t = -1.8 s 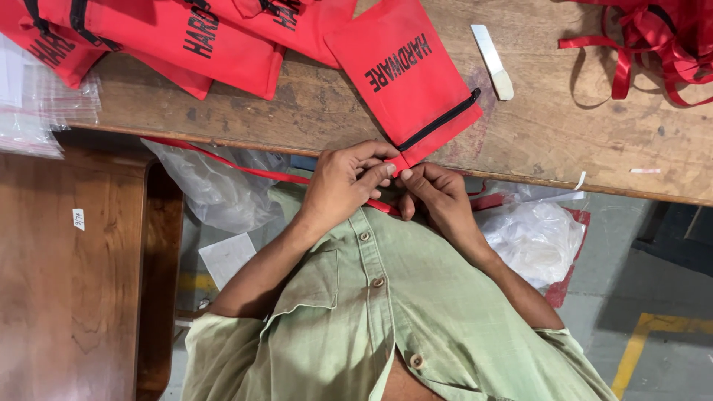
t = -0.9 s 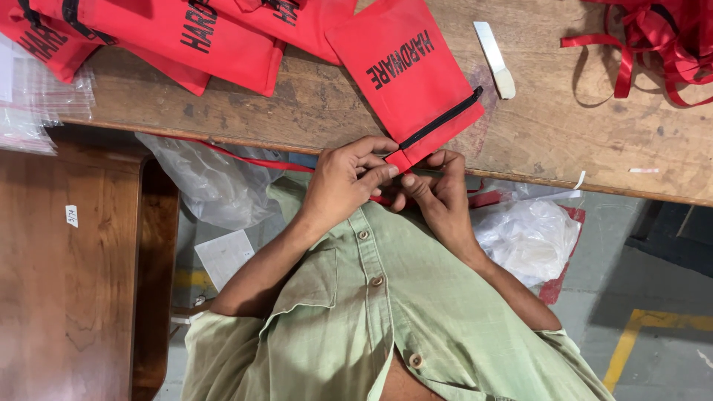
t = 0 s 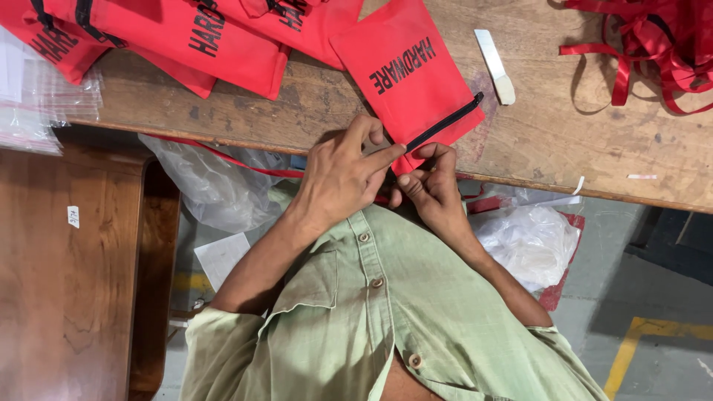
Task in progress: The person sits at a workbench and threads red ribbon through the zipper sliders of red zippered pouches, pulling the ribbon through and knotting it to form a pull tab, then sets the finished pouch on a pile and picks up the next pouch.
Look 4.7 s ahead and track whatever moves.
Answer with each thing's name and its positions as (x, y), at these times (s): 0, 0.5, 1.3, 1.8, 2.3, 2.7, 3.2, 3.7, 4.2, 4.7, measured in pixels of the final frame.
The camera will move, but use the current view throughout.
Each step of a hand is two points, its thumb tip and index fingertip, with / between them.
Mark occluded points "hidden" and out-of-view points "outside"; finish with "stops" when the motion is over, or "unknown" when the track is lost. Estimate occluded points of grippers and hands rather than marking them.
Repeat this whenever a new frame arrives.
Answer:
red HARDWARE zippered pouch: (408, 80) (408, 79) (363, 120) (250, 307) (114, 366) (155, 346) (157, 342) (158, 338) (81, 306) (192, 350)
long red ribbon: (267, 172) (271, 170) (182, 227) (85, 334) (84, 330) (83, 326) (81, 321) (100, 306) (117, 292) (108, 309)
left hand: (381, 168)/(400, 148) (376, 149)/(377, 141) (370, 214)/(370, 189) (172, 388)/(220, 347) outside/(26, 339) outside/(33, 315) (81, 356)/(81, 313) (97, 368)/(71, 353) (125, 345)/(126, 329) (105, 331)/(122, 292)
right hand: (405, 174)/(420, 156) (403, 175)/(419, 152) (364, 192)/(357, 174) (295, 186)/(291, 167) (25, 334)/(10, 329) (55, 273)/(73, 254) (114, 320)/(110, 307) (101, 248)/(114, 245) (108, 236)/(110, 243) (145, 297)/(119, 316)

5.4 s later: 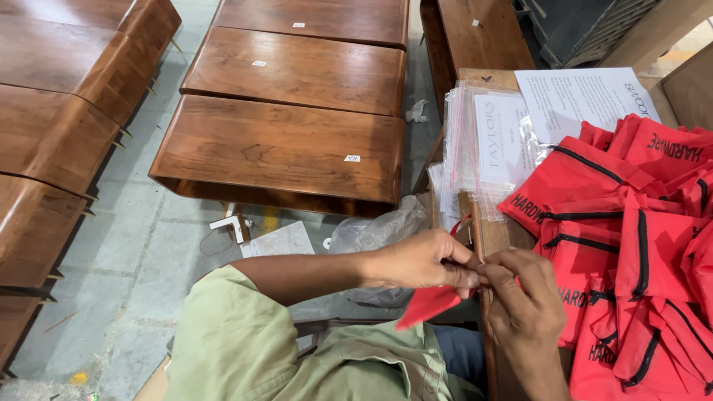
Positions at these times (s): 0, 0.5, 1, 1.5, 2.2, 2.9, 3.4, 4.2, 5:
red HARDWARE zippered pouch: (429, 304) (444, 305) (460, 307) (457, 298) (447, 284) (456, 267) (456, 267) (462, 279) (434, 282)
long red ribbon: (457, 227) (460, 224) (439, 228) (432, 224) (473, 222) (442, 276) (487, 241) (474, 221) (486, 222)
left hand: (476, 281)/(484, 283) (478, 276)/(483, 261) (469, 269)/(491, 253) (466, 276)/(499, 264) (483, 264)/(488, 247) (476, 243)/(485, 249) (467, 242)/(466, 234) (477, 268)/(476, 263) (473, 259)/(490, 242)
right hand: (497, 278)/(488, 262) (497, 261)/(496, 260) (502, 262)/(499, 257) (498, 264)/(489, 265) (479, 269)/(473, 248) (485, 257)/(503, 247) (515, 250)/(518, 249) (492, 256)/(495, 249) (495, 253)/(485, 247)

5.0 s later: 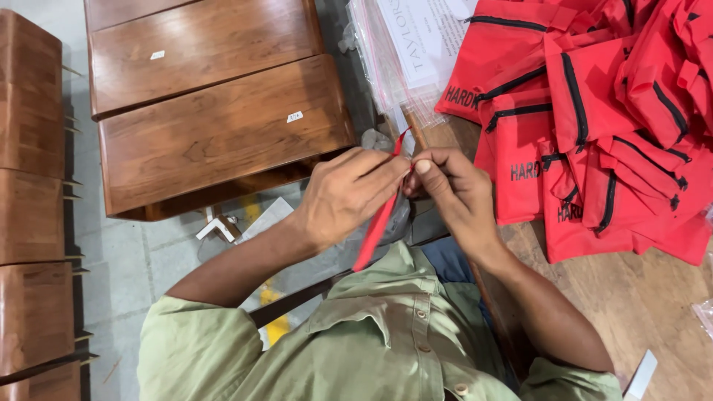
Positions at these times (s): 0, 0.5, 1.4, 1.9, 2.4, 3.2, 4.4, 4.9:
red HARDWARE zippered pouch: (378, 221) (397, 192) (392, 190) (393, 214) (492, 196) outside stops
long red ribbon: (401, 140) (412, 142) (369, 188) (395, 169) (455, 229) (601, 274) (577, 337) (500, 201)
small blade with taped handle: (641, 376) (641, 376) (641, 376) (641, 376) (641, 376) (641, 376) (572, 367) (625, 371)
left hand: (398, 184)/(405, 162) (399, 190)/(415, 169) (385, 164)/(392, 168) (380, 163)/(385, 166) (436, 224)/(428, 221) (590, 271)/(577, 267) (560, 309)/(620, 310) (571, 284)/(619, 257)
right hand: (424, 168)/(415, 165) (422, 167)/(416, 181) (399, 187)/(413, 163) (421, 178)/(424, 176) (517, 238)/(512, 193) outside (593, 363)/(572, 352) outside

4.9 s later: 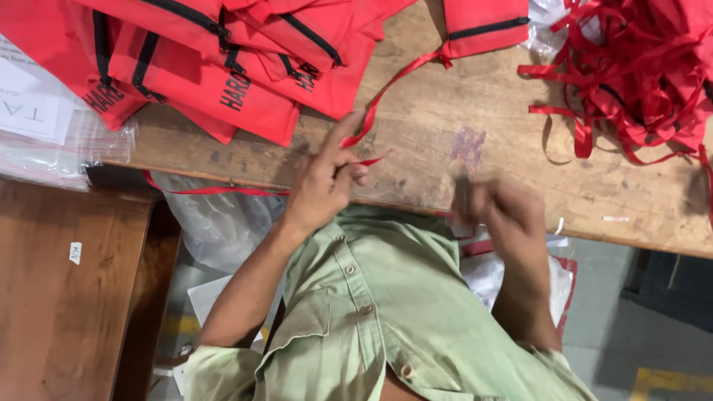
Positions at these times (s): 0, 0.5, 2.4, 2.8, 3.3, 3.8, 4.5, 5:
red HARDWARE zippered pouch: (486, 22) outside hidden hidden hidden hidden hidden hidden
red HARDWARE zippered pouch: hidden hidden hidden (412, 77) (393, 113) stops
long red ribbon: (239, 190) (313, 156) (230, 232) (241, 218) (290, 225) (304, 225) (383, 228) (396, 238)
small blade with taped handle: (445, 184) (479, 135) stops
left hand: (358, 166)/(352, 114) (313, 163)/(283, 119) (314, 201)/(299, 160) (325, 195)/(331, 187) (404, 222)/(406, 227) (423, 219)/(424, 221) (374, 216)/(370, 192) (388, 200)/(409, 183)
right hand: (478, 207)/(477, 213) (488, 34)/(481, 4) unknown

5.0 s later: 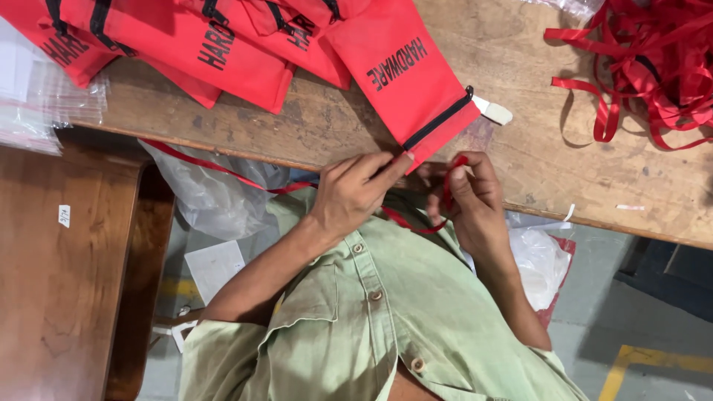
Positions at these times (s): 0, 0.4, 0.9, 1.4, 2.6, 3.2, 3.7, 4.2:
red HARDWARE zippered pouch: (403, 76) (414, 90) stops
long red ribbon: (392, 215) (306, 174) (310, 177) stops
left hand: (386, 174)/(410, 156) (407, 177)/(418, 156) (415, 185)/(425, 162) (415, 179)/(421, 167) (416, 181)/(421, 168) (422, 193)/(432, 170) (422, 179)/(432, 171) (421, 179)/(431, 170)
right hand: (459, 168)/(451, 164) (446, 143)/(434, 142) (451, 141)/(441, 147) (447, 142)/(438, 147) (446, 140)/(438, 145) (447, 138)/(436, 142) (446, 139)/(435, 141) (458, 147)/(445, 153)

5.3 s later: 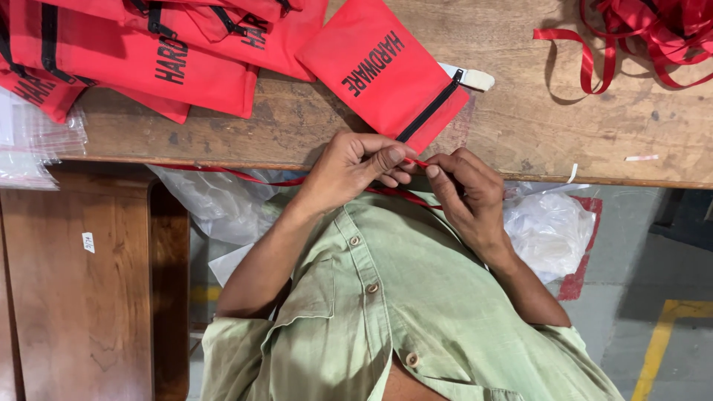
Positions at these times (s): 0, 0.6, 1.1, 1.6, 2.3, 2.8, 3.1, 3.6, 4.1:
left hand: (398, 148)/(413, 154) (400, 150)/(414, 155) (402, 153)/(416, 152) (399, 148)/(414, 153) (402, 155)/(415, 150) stops

